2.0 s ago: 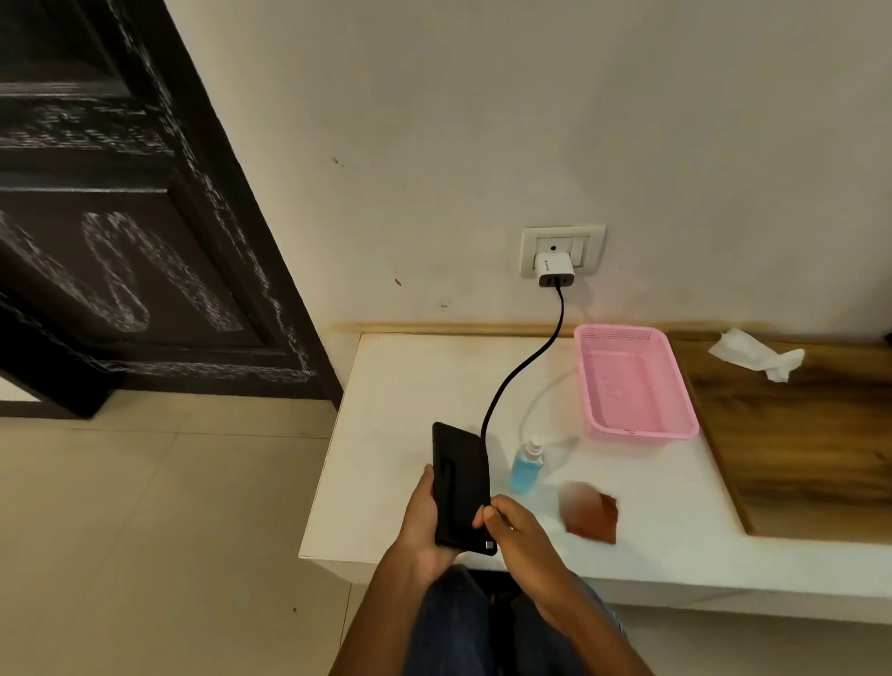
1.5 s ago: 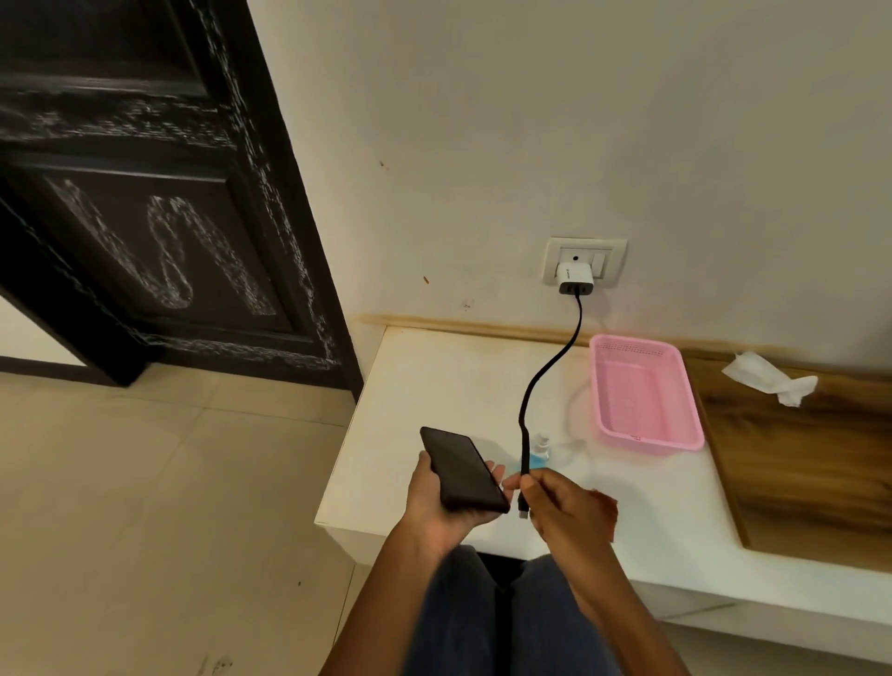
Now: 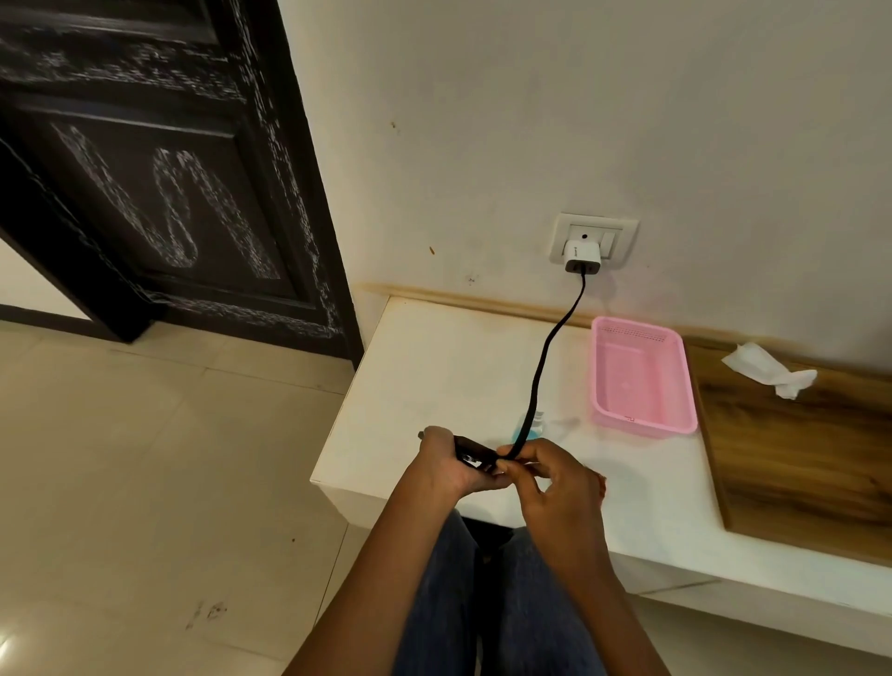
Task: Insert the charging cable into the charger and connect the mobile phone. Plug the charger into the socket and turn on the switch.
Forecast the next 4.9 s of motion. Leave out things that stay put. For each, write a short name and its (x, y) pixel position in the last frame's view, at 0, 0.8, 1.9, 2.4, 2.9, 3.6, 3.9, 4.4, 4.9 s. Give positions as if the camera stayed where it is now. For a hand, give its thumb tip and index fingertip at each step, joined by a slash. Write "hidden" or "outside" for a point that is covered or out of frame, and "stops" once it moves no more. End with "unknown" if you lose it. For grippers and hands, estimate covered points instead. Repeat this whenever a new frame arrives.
black smartphone: (471, 452) (469, 453) (444, 412) (454, 425) (462, 424) (465, 426) (458, 420) (449, 416) (446, 414)
black charging cable: (539, 369) (534, 372) (525, 376) (529, 388) (530, 391) (532, 394) (527, 394) (523, 387) (510, 375)
left hand: (466, 443)/(488, 444) (462, 446)/(482, 441) (420, 392)/(459, 390) (428, 406)/(471, 402) (437, 403)/(484, 405) (441, 407)/(486, 407) (435, 403)/(476, 399) (429, 400)/(465, 394) (424, 404)/(463, 398)
right hand: (508, 461)/(504, 453) (505, 458)/(498, 458) (588, 330)/(581, 330) (560, 257)/(596, 267) (562, 256)/(603, 262) (589, 271)/(593, 280) (561, 277)/(578, 285) (464, 483)/(473, 497) (464, 472)/(459, 488)

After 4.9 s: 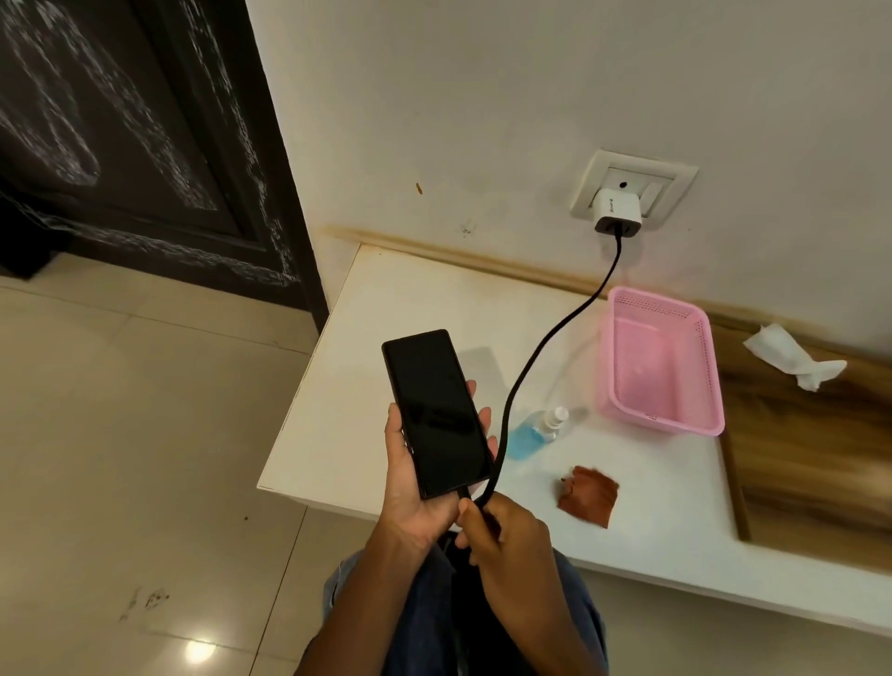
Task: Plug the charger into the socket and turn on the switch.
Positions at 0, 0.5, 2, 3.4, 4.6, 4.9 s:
black smartphone: (438, 413) (438, 419) (453, 420) stops
black charging cable: (525, 369) (536, 370) (543, 382) (543, 385) (547, 380) (547, 374)
right hand: (461, 495)/(456, 518) (544, 435)/(555, 461) (626, 295)/(632, 225) (623, 298)/(628, 232) (646, 276)/(643, 241) (637, 327)/(611, 318)

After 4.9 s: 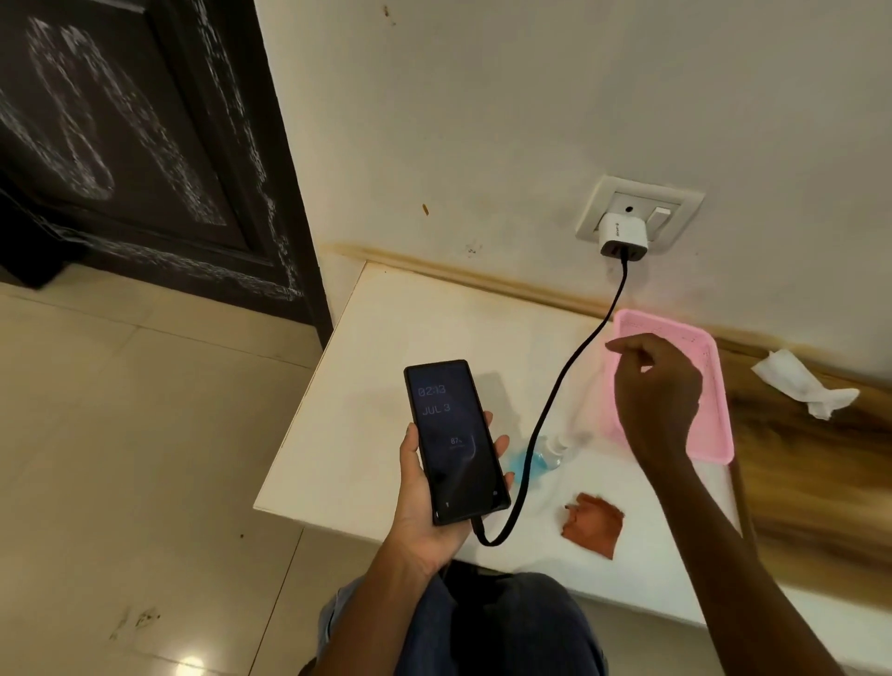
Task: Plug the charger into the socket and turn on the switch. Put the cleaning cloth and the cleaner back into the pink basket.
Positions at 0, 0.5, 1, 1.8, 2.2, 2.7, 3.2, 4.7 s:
black smartphone: (457, 442) (455, 437) (436, 440) (443, 373) (443, 382) (455, 393) (444, 404) (427, 405)
black charging cable: (552, 397) (544, 386) (560, 368) (512, 290) (509, 296) (550, 326) (568, 335) (558, 337)
left hand: (423, 421)/(475, 414) (418, 424)/(470, 412) (397, 428)/(455, 414) (365, 369)/(416, 358) (374, 375)/(421, 366) (396, 371)/(437, 370) (379, 391)/(407, 392) (372, 416)/(361, 408)
right hand: (644, 352)/(617, 342) (550, 517)/(526, 525) (494, 514)/(493, 511) (559, 380)/(555, 376) (551, 388)/(548, 386) (557, 417)/(555, 408) (554, 427)/(553, 423) (549, 433)/(546, 423)

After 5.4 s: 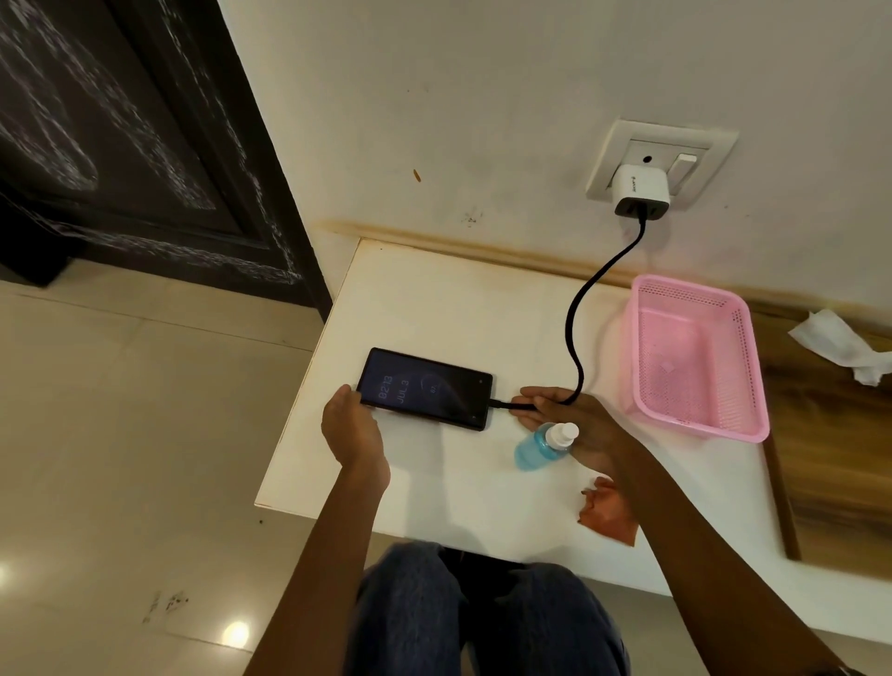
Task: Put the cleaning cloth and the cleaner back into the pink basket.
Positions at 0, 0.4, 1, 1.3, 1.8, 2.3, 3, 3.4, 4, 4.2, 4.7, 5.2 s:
rust-brown cleaning cloth: (608, 512) (608, 512) (608, 512) (608, 512) (625, 519) (660, 654) outside outside (698, 662) (710, 620) (733, 519) (697, 383)
right hand: (537, 405)/(523, 396) (530, 399)/(518, 393) (620, 444)/(616, 432) (628, 500)/(649, 499) (637, 528)/(648, 525) (681, 666)/(732, 633) outside outside/(769, 645) outside (759, 672)/(770, 639) (772, 518)/(784, 483) (720, 370)/(724, 353)

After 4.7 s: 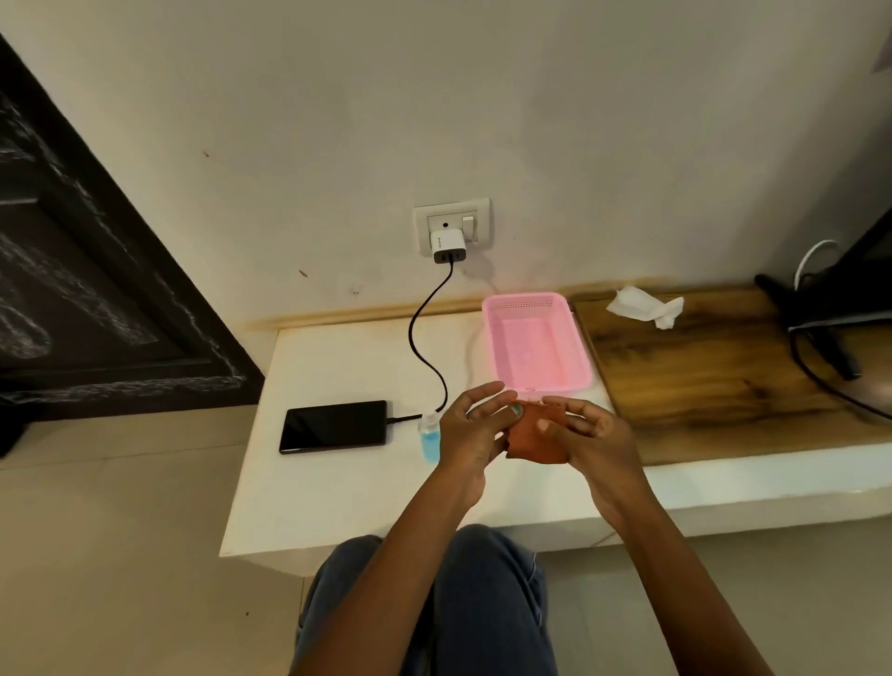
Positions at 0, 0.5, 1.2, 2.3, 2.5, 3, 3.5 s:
rust-brown cleaning cloth: (537, 432) (536, 360) hidden (533, 371) stops
small spray bottle of blue cleaner: (431, 438) (431, 438) (431, 438) (527, 311) (524, 318) stops
left hand: (520, 405)/(503, 385) (527, 379)/(506, 354) (487, 410)/(491, 407) (517, 383)/(496, 355) (526, 397)/(495, 366) (527, 409)/(495, 375) (497, 421)/(470, 391)
right hand: (538, 417)/(547, 396) (540, 345)/(542, 334) (502, 370)/(493, 365) (530, 287)/(539, 280) (527, 295)/(532, 293) (528, 296)/(533, 296) (535, 299)/(545, 288)

